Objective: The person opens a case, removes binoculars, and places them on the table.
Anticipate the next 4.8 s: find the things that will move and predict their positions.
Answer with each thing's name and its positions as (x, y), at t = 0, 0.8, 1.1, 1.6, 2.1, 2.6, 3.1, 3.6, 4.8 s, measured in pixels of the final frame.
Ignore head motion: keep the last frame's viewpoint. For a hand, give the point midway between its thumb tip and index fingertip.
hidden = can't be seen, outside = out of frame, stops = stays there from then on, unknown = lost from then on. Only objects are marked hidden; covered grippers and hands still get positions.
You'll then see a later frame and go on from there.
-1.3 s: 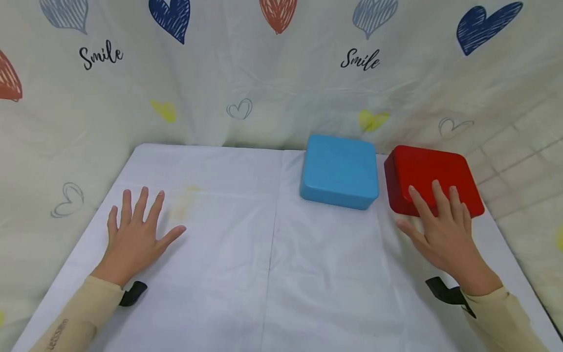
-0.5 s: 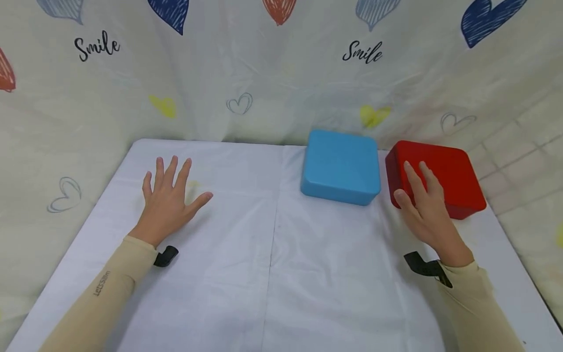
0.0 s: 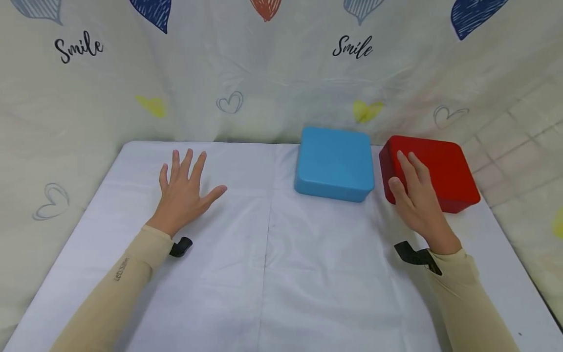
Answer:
left hand: (221, 171) (257, 158) (271, 155) unknown

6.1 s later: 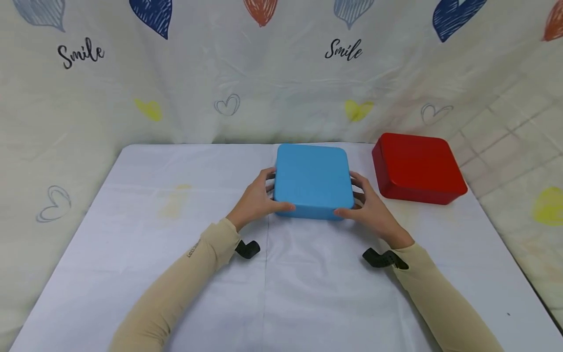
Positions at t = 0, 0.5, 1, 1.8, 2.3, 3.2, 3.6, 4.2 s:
blue case lid: (313, 176) (309, 178) (302, 183) (282, 186) (269, 186) (247, 189) (238, 196) (226, 206)
blue case base: (312, 213) (308, 216) (302, 220) (283, 224) (270, 223) (247, 228) (237, 236) (224, 248)
left hand: (292, 186) (287, 190) (281, 194) (261, 198) (247, 198) (222, 204) (212, 212) (198, 224)
right hand: (351, 189) (346, 192) (340, 196) (322, 199) (309, 199) (286, 203) (279, 210) (267, 223)

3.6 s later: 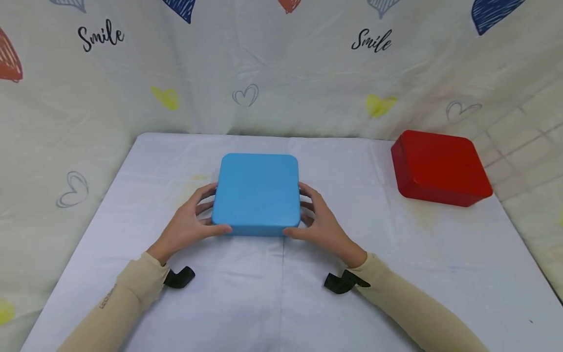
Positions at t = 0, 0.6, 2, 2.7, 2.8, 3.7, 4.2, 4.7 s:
blue case lid: (258, 191) (246, 201) (228, 213) stops
blue case base: (256, 231) (248, 242) (236, 256) (234, 251) stops
left hand: (231, 206) (217, 218) (191, 209) (198, 191) (197, 193) (194, 202) stops
right hand: (299, 206) (287, 219) (274, 227) (279, 207) (279, 208) (281, 216) stops

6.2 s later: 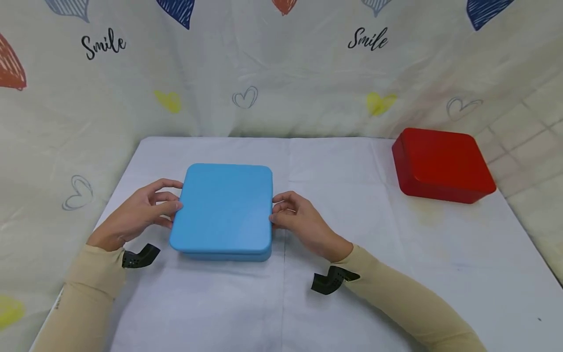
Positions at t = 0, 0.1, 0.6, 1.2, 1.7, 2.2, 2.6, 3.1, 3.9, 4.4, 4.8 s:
blue case lid: (224, 207) (225, 205) (226, 192) (225, 178) (226, 168) (228, 157) (229, 152) (231, 144) (236, 138) (236, 145) (238, 149)
left hand: (190, 197) (189, 195) (189, 182) (189, 168) (190, 158) (193, 147) (195, 143) (198, 137) (207, 131) (210, 140) (212, 147)
right hand: (279, 210) (279, 207) (279, 194) (277, 180) (278, 169) (279, 160) (280, 153) (280, 147) (280, 141) (277, 146) (278, 154)

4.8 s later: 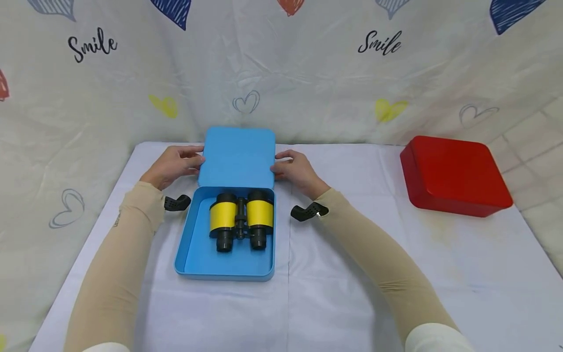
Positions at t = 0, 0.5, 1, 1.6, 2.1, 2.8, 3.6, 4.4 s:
blue case lid: (238, 158) (237, 168) (238, 173) stops
left hand: (211, 154) (210, 164) (212, 167) (211, 171) (208, 175) (206, 195) (203, 206) (190, 216)
right hand: (281, 162) (278, 171) (279, 178) (279, 178) (277, 183) (264, 186) (244, 215) (236, 231)

